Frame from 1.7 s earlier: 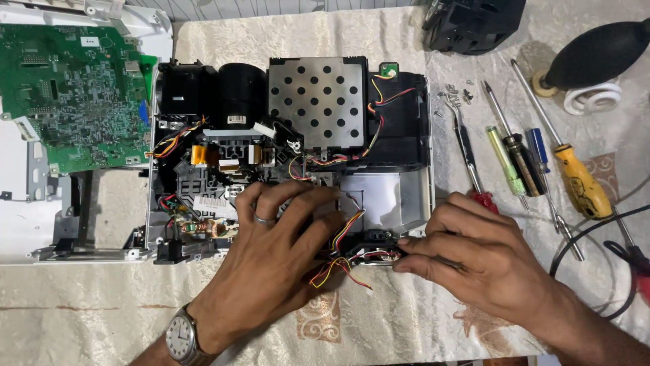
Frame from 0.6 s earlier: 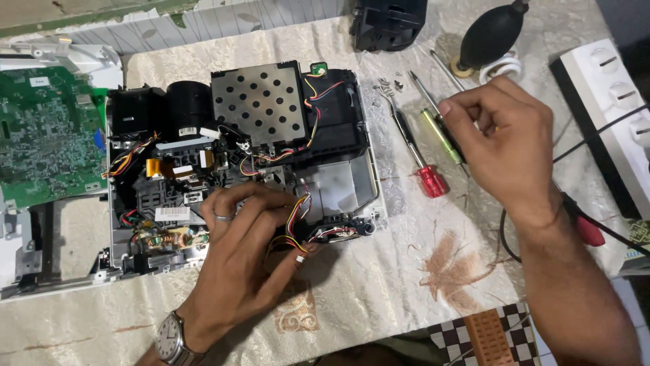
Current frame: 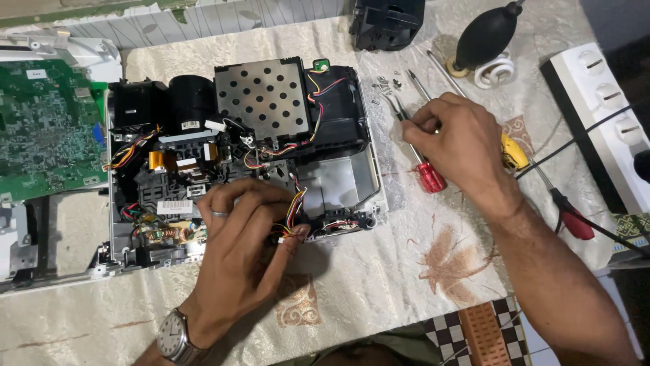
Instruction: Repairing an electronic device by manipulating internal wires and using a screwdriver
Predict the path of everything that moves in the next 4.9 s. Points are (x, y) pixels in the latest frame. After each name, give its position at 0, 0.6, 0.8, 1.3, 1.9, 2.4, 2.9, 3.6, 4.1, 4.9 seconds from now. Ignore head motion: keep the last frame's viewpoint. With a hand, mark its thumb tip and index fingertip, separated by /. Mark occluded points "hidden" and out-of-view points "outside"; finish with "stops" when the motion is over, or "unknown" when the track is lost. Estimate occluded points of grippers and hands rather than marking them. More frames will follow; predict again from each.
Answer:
yellow-handled long screwdriver: (507, 144) (507, 144) (507, 144) (507, 144) (507, 144) (507, 144) hidden hidden (503, 149) (528, 76)
curved tweezers with black grip: (401, 117) (413, 125) (413, 123) (402, 114) (414, 109) (415, 121) (417, 138) stops
red, yellow and white wire bundle: (289, 224) (295, 221) (295, 221) (296, 221) (296, 222) (296, 225) (300, 227) (307, 229) stops
small metal screw: hidden hidden hidden hidden hidden hidden (420, 126) (324, 202) (304, 196) (288, 183)
left hand: (300, 228)/(293, 217) (303, 230)/(294, 219) (302, 229)/(294, 220) (300, 229)/(296, 215) (302, 232)/(293, 219) (326, 258)/(294, 205) (332, 238)/(331, 205) (320, 210)/(321, 206) (301, 207)/(298, 193) (279, 191)/(288, 183)
right hand: (401, 126)/(416, 124) (414, 119)/(420, 118) (416, 120)/(421, 115) (415, 120)/(405, 105) (418, 120)/(418, 103) (399, 115)/(406, 118) (428, 126)/(420, 127) (478, 97)/(483, 83) (490, 115)/(488, 85) (517, 102)/(492, 83)

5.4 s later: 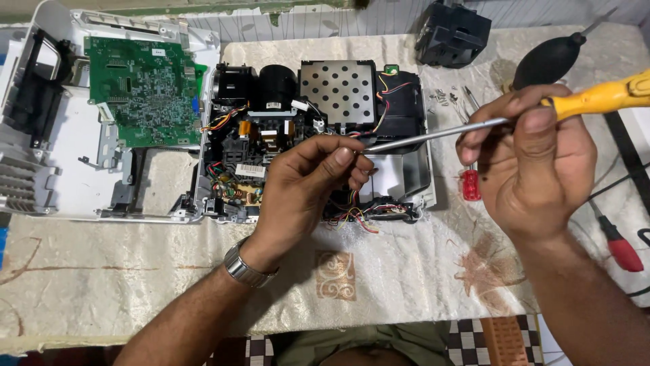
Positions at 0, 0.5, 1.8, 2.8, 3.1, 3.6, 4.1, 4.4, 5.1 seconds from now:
yellow-handled long screwdriver: (569, 105) (537, 124) (578, 138) (496, 133) (487, 138) (474, 151) (459, 164) (464, 173) (508, 161)
small metal screw: (361, 150) (352, 151) (377, 169) (402, 201) (402, 201) hidden hidden hidden hidden
left hand: (347, 155)/(362, 147) (341, 151)/(356, 147) (370, 176)/(378, 164) (399, 211)/(401, 191) (398, 210)/(400, 193) (400, 207)/(400, 192) (419, 205)/(412, 167) (483, 212)/(459, 135) (478, 190)/(495, 165)
right hand: (530, 110)/(518, 110) (499, 126)/(491, 125) (517, 144)/(519, 140) (447, 169)/(457, 158) (438, 174)/(451, 161) (430, 187)/(447, 178) (417, 205)/(422, 183) (446, 217)/(437, 184) (520, 171)/(497, 87)

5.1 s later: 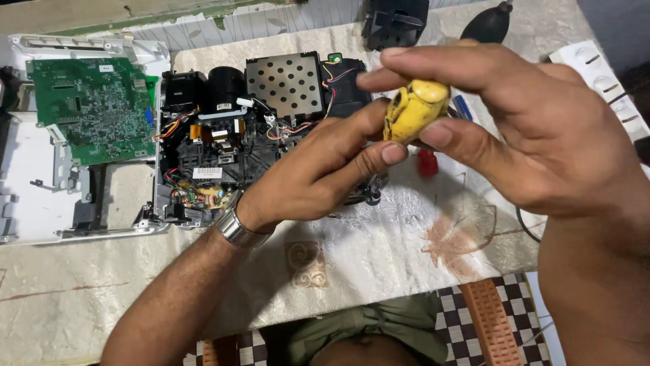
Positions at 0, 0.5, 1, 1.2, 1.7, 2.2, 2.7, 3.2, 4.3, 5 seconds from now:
yellow-handled long screwdriver: (404, 122) (388, 131) (394, 138) (404, 132) (408, 121) (393, 112) (391, 121) (397, 126) (477, 26) (504, 34)
small metal screw: hidden hidden hidden hidden hidden hidden hidden hidden (390, 79) (355, 108)
left hand: (399, 157)/(419, 133) (383, 162)/(399, 141) (390, 179)/(393, 175) (381, 178)/(398, 165) (377, 179)/(396, 158) (371, 172)/(376, 170) (365, 177)/(382, 171) (365, 183)/(389, 175) (352, 125)/(359, 118) (364, 121)/(361, 105)
right hand: (427, 132)/(396, 56) (390, 151)/(368, 65) (403, 140)/(369, 78) (367, 163)/(389, 92) (370, 158)/(391, 87) (369, 134)/(392, 42) (382, 142)/(405, 55) (390, 153)/(397, 93) (478, 18)/outside (545, 9)/outside

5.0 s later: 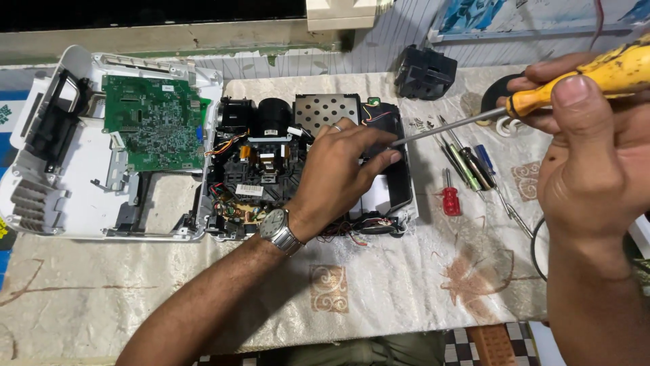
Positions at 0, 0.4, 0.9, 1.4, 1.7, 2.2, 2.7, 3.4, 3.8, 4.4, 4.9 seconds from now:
yellow-handled long screwdriver: (533, 100) (545, 89) (528, 100) (523, 91) (528, 89) (506, 135) (462, 173) (419, 189) (404, 201) (398, 222) (383, 216)
red, yellow and white wire bundle: (343, 226) (343, 226) (343, 226) (343, 226) (343, 226) (343, 226) (342, 215) (339, 210) (335, 205) stops
small metal screw: (392, 145) (394, 138) (389, 138) (391, 144) (391, 155) (380, 205) (361, 231) (331, 236) (325, 236) hidden hidden
left hand: (400, 157)/(397, 143) (397, 150)/(395, 135) (392, 147)/(391, 137) (396, 155)/(394, 142) (402, 180)/(396, 142) (357, 249)/(346, 198) (338, 220)/(345, 207) (343, 218)/(343, 205) (343, 208)/(343, 203) stops
right hand: (570, 85)/(546, 73) (600, 70)/(563, 59) (576, 93)/(539, 70) (563, 76)/(531, 58) (578, 68)/(534, 53) (545, 107)/(512, 103) (491, 158)/(519, 100) (425, 183)/(462, 140) (409, 198)/(450, 159) (392, 225)/(444, 194) (380, 224)/(418, 182)

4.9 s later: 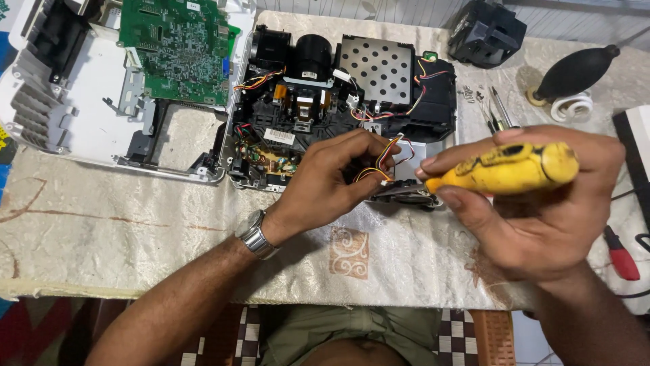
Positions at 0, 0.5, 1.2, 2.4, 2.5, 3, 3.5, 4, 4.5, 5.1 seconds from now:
yellow-handled long screwdriver: (457, 181) (440, 156) (486, 135) (458, 148) (441, 160) (445, 159) (429, 139) (448, 148) (448, 137) (528, 110)
red, yellow and white wire bundle: (379, 167) (377, 168) (376, 172) (377, 185) (378, 183) (378, 185) (373, 180) stops
left hand: (386, 174)/(387, 165) (385, 175)/(387, 167) (392, 181)/(388, 175) (389, 190)/(400, 184) (382, 186)/(397, 178) (388, 189)/(395, 187) (382, 186)/(391, 179) (384, 187)/(392, 181) (381, 188)/(392, 172) (384, 192)/(389, 156)
right hand: (448, 191)/(518, 145) (407, 199)/(472, 84) (427, 175)/(542, 137) (413, 146)/(485, 113) (426, 202)/(441, 104) (425, 166)/(472, 120) (385, 140)/(423, 60) (403, 168)/(466, 79) (388, 154)/(488, 64) (500, 100)/(546, 57)

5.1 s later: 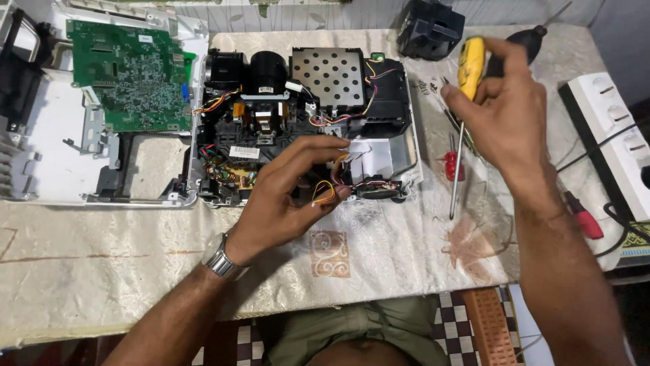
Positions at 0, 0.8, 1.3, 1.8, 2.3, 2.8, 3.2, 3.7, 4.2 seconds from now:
yellow-handled long screwdriver: (467, 97) (418, 122) (416, 131) stops
red, yellow and white wire bundle: (333, 183) (343, 186) (351, 187) (346, 182) stops
left hand: (347, 191)/(346, 157) (320, 173)/(311, 176) (342, 197)/(348, 193) (333, 213)/(324, 215) (336, 192)/(341, 173) (343, 190)/(336, 181) (347, 196)/(335, 194) (351, 198)/(335, 201) (350, 199)/(333, 195)
right hand: (448, 89)/(481, 44) (417, 124)/(427, 97) (427, 110)/(432, 86) (365, 200)/(365, 181) (359, 194)/(356, 185) (357, 197)/(357, 181) (354, 194)/(359, 181) (351, 192)/(364, 183) (355, 194)/(365, 183)

